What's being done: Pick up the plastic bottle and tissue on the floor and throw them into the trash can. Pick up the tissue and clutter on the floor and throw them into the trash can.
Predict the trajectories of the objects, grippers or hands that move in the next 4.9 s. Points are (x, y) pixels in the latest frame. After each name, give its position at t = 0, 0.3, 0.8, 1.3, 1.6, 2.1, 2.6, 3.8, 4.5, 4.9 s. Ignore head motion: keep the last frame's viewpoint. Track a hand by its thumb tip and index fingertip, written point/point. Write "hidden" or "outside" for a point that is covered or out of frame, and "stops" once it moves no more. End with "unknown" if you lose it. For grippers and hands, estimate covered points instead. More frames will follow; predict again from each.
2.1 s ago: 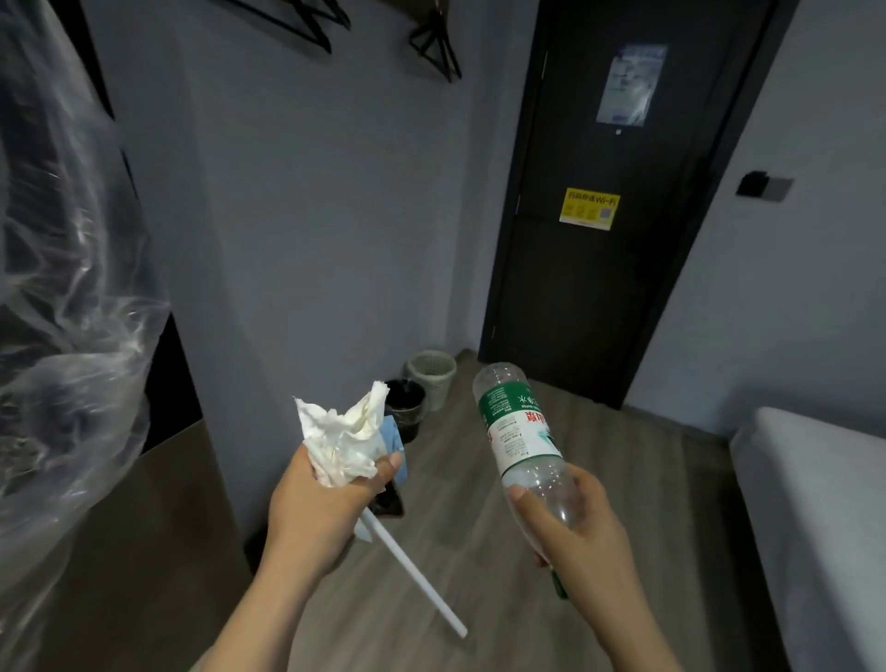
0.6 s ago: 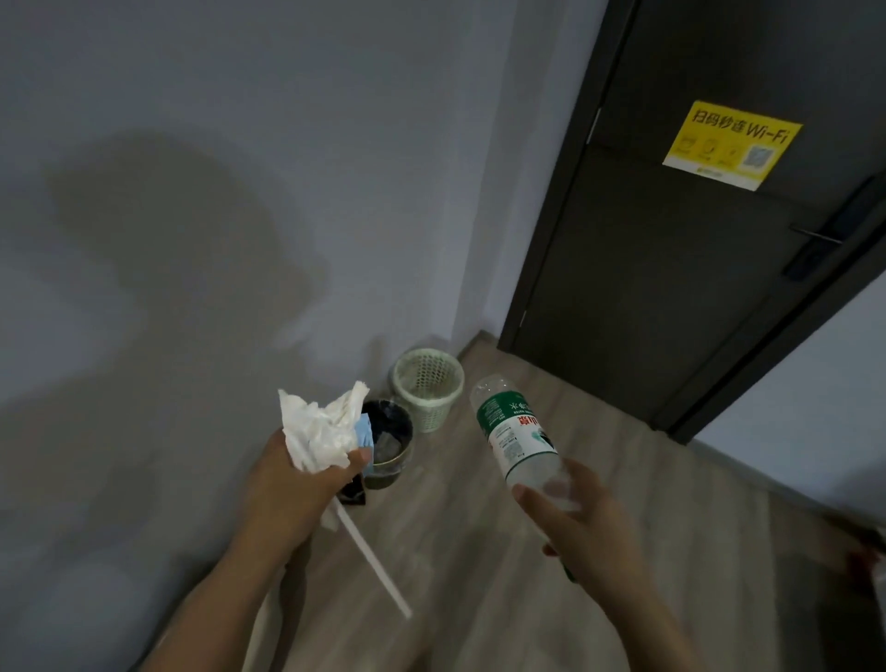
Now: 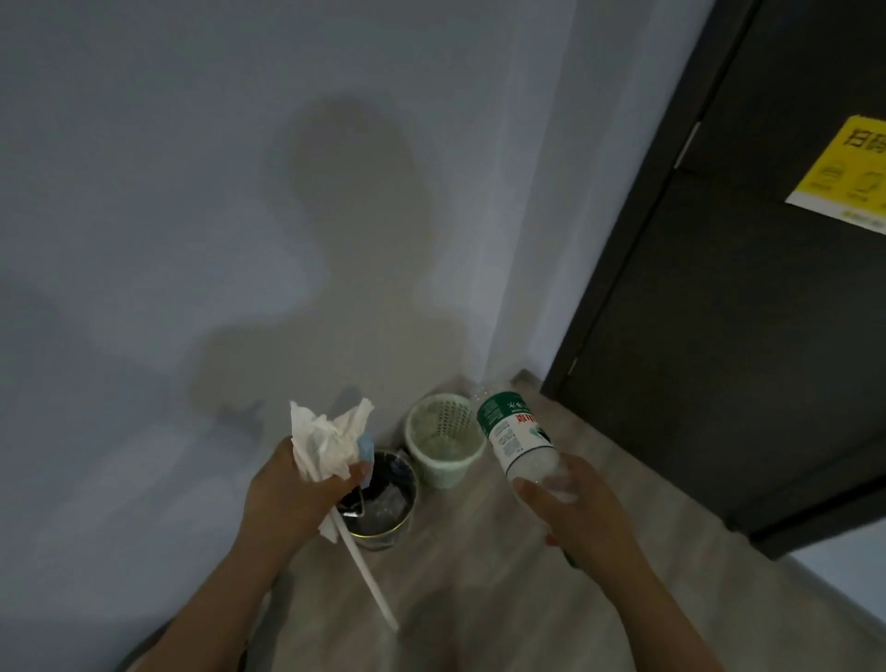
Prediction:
bunch of crumpled tissue, wrappers and straw: (330, 442) (341, 389) (357, 380) (378, 411) (390, 436) (388, 442) (388, 442) hidden hidden hidden
clear plastic bottle with green and white label: (522, 445) (495, 383) (455, 363) (451, 397) (448, 405) (451, 410) (432, 395) hidden hidden hidden
left hand: (366, 468)/(332, 447) (367, 406)/(334, 402) (371, 393)/(346, 387) (381, 428)/(361, 418) (380, 452)/(362, 446) (378, 463)/(370, 460) (387, 433)/(375, 436) (198, 345)/(153, 324) unknown
right hand: (517, 477)/(544, 456) (493, 411)/(515, 399) (455, 386)/(474, 380) (454, 415)/(467, 410) (451, 424)/(462, 417) (448, 425)/(465, 425) (456, 407)/(463, 400) (239, 303)/(191, 284) unknown

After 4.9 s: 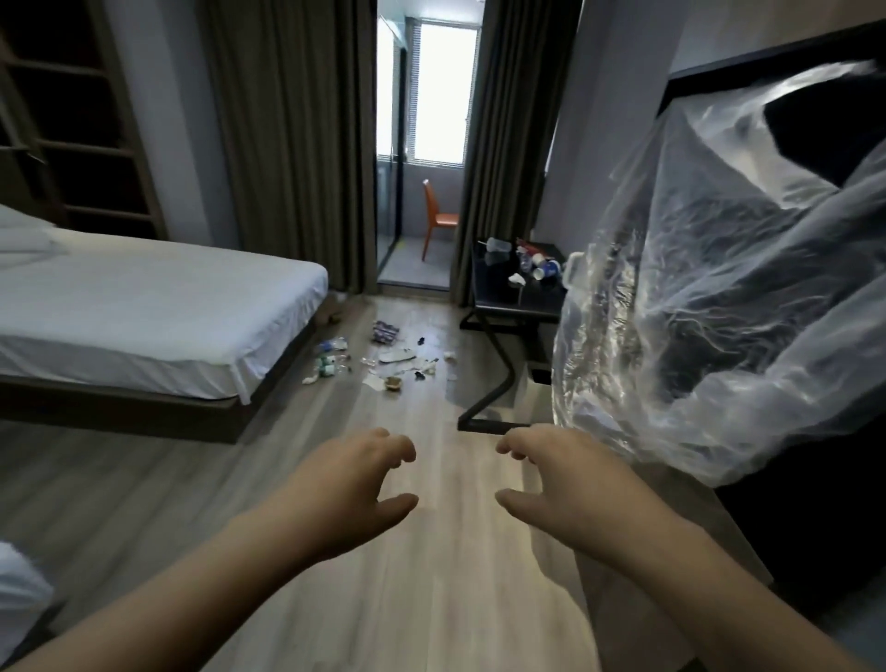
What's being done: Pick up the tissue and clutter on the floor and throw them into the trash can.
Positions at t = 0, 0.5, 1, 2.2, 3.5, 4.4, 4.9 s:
left hand: (427, 491)/(426, 450) (416, 368)/(410, 351) (365, 290)/(364, 282) (375, 244)/(374, 243) (394, 277)/(392, 278) (380, 369)/(380, 363) (381, 372)/(380, 362)
right hand: (492, 482)/(484, 432) (463, 357)/(457, 335) (402, 292)/(403, 283) (404, 244)/(404, 242) (421, 276)/(422, 278) (400, 361)/(398, 360) (392, 371)/(394, 370)

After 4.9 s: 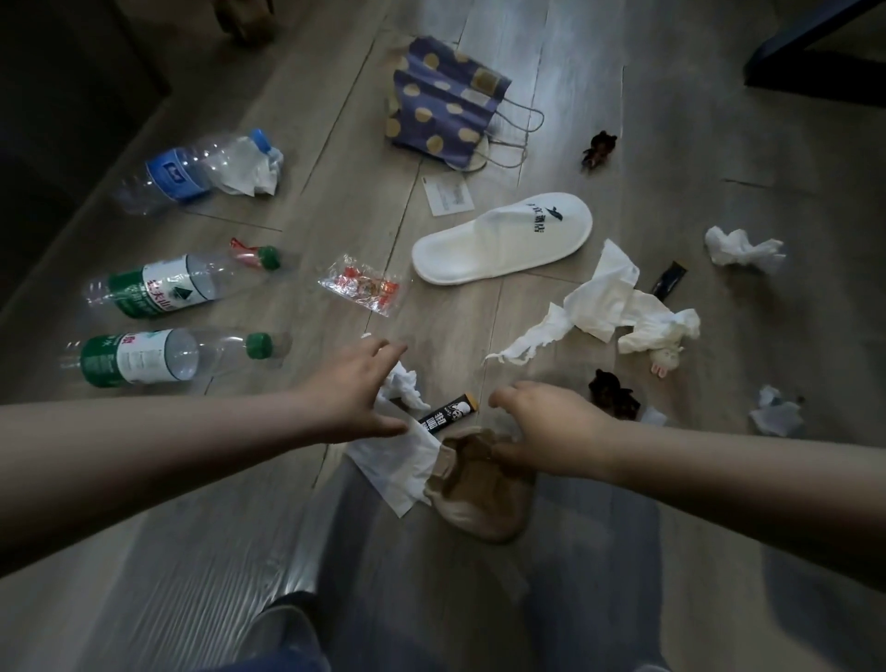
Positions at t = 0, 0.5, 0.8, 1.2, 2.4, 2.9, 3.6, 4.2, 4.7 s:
brown pulp cup holder: (480, 486) (553, 456) (572, 468) (569, 472) (570, 470) (607, 478) stops
bunch of white tissues with black sachet and wrapper: (397, 457) (419, 468) (437, 488) (432, 431) (457, 449) (472, 444) (493, 417) (509, 397) (528, 391)
bunch of white tissues with brown toy bear: (619, 308) (619, 308) (619, 308) (619, 308) (619, 308) (619, 308) (616, 308) (610, 307) (598, 327)
left hand: (413, 424)/(411, 335) (426, 460)/(428, 377) (440, 476)/(440, 397) (429, 408)/(411, 343) (460, 426)/(466, 363) (465, 417)/(535, 348) (496, 411)/(541, 319) (484, 409)/(539, 331) (499, 398)/(562, 329)
right hand: (478, 437)/(485, 399) (563, 419)/(579, 418) (597, 436)/(604, 433) (590, 425)/(598, 417) (576, 430)/(585, 401) (629, 453)/(629, 432) (638, 341)/(662, 302) (631, 327)/(643, 289) (614, 368)/(610, 340)

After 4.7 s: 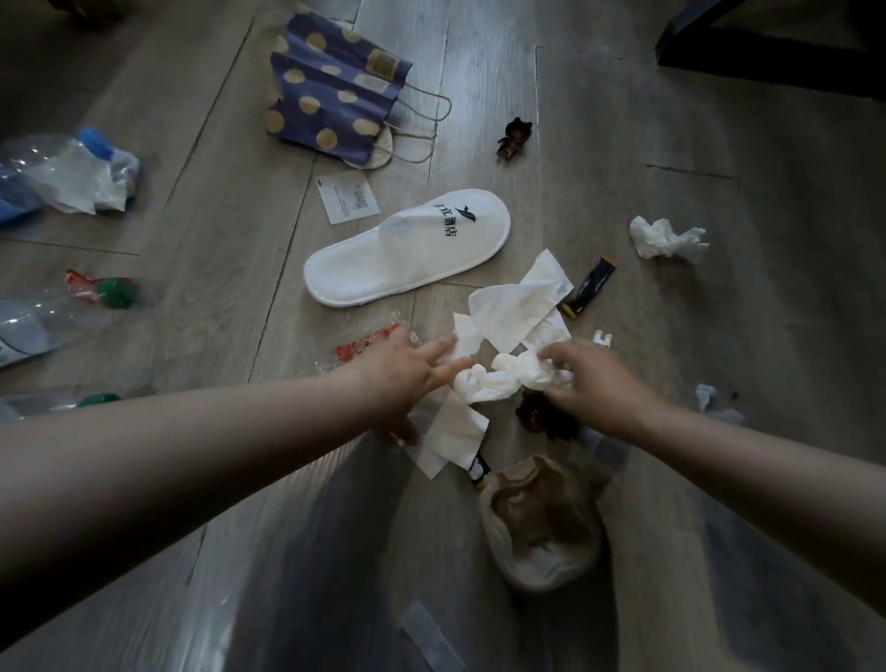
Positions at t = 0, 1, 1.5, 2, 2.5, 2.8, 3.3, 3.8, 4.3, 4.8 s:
bunch of white tissues with black sachet and wrapper: (450, 423) (451, 414) (463, 406) (465, 398) (464, 399) (462, 396) (458, 394) (445, 396) (433, 394) (415, 388)
bunch of white tissues with brown toy bear: (526, 335) (531, 338) (539, 353) (556, 355) (544, 362) (537, 364) (534, 367) stops
left hand: (417, 435)/(481, 348) (430, 421)/(446, 363) (435, 420)/(486, 353) (447, 409)/(466, 356) (450, 412)/(457, 367) (447, 410)/(451, 370) (438, 407)/(439, 379) (434, 404)/(429, 382) (420, 403)/(410, 393) (397, 400)/(392, 391)
right hand: (542, 386)/(537, 353) (525, 390)/(515, 320) (531, 435)/(519, 323) (538, 426)/(564, 340) (533, 423)/(552, 317) (529, 409)/(543, 351) (530, 406)/(543, 364) (507, 410)/(537, 369) (518, 410)/(537, 381) (526, 415)/(546, 373)

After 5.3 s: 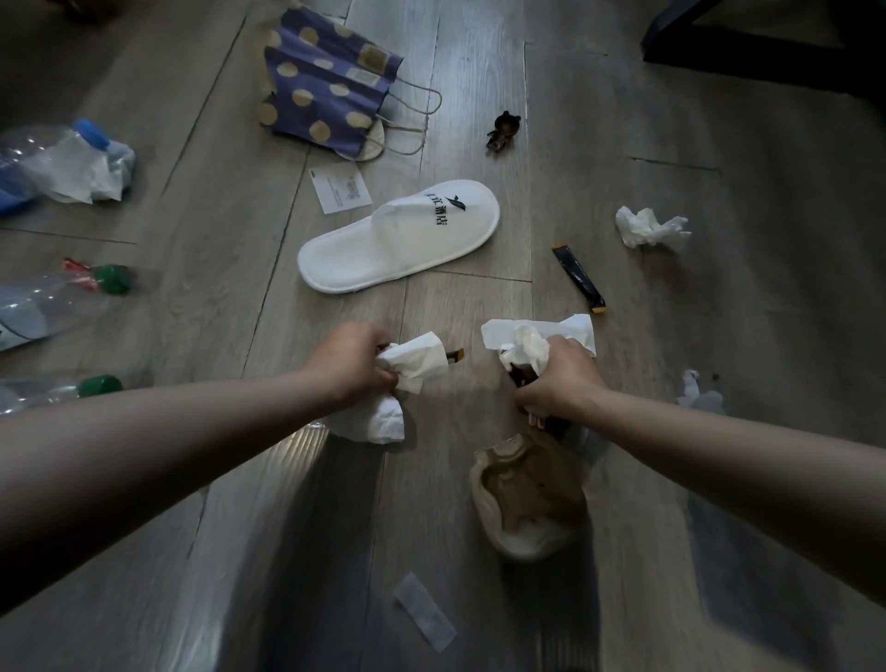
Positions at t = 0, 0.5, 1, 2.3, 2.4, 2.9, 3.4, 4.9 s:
bunch of white tissues with black sachet and wrapper: (406, 371) (404, 355) (381, 309) hidden hidden hidden hidden hidden
bunch of white tissues with brown toy bear: (526, 355) (536, 337) (511, 296) hidden hidden hidden hidden hidden
left hand: (393, 378)/(388, 369) (399, 364)/(387, 360) (383, 335)/(373, 336) unknown
right hand: (523, 400)/(539, 371) (519, 378)/(534, 345) (488, 329)/(499, 293) unknown

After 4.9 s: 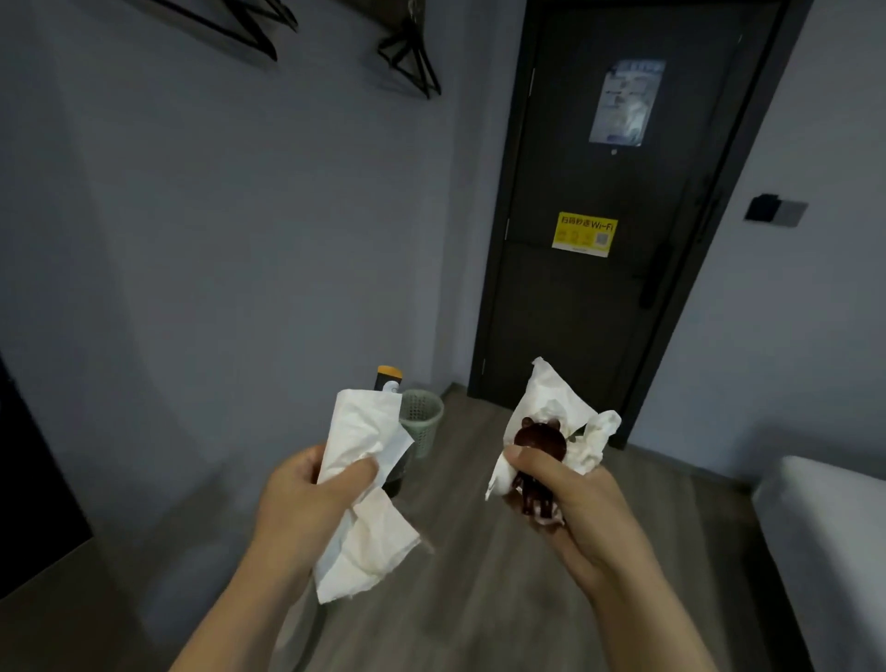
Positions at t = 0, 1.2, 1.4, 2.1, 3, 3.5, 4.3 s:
bunch of white tissues with black sachet and wrapper: (364, 482) (419, 310) (412, 309) (388, 346) (386, 406) stops
bunch of white tissues with brown toy bear: (545, 438) (471, 299) (461, 293) (424, 327) (407, 384) (383, 407) (379, 412)
left hand: (369, 464)/(366, 471) (414, 313)/(415, 309) (406, 315)/(407, 311) (385, 363)/(384, 364) (384, 426)/(374, 430) (367, 442)/(366, 438) (360, 427)/(357, 427)
right hand: (508, 459)/(507, 468) (461, 300)/(461, 307) (454, 301)/(454, 299) (418, 334)/(418, 333) (407, 398)/(408, 393) (385, 420)/(386, 416) (394, 416)/(390, 414)

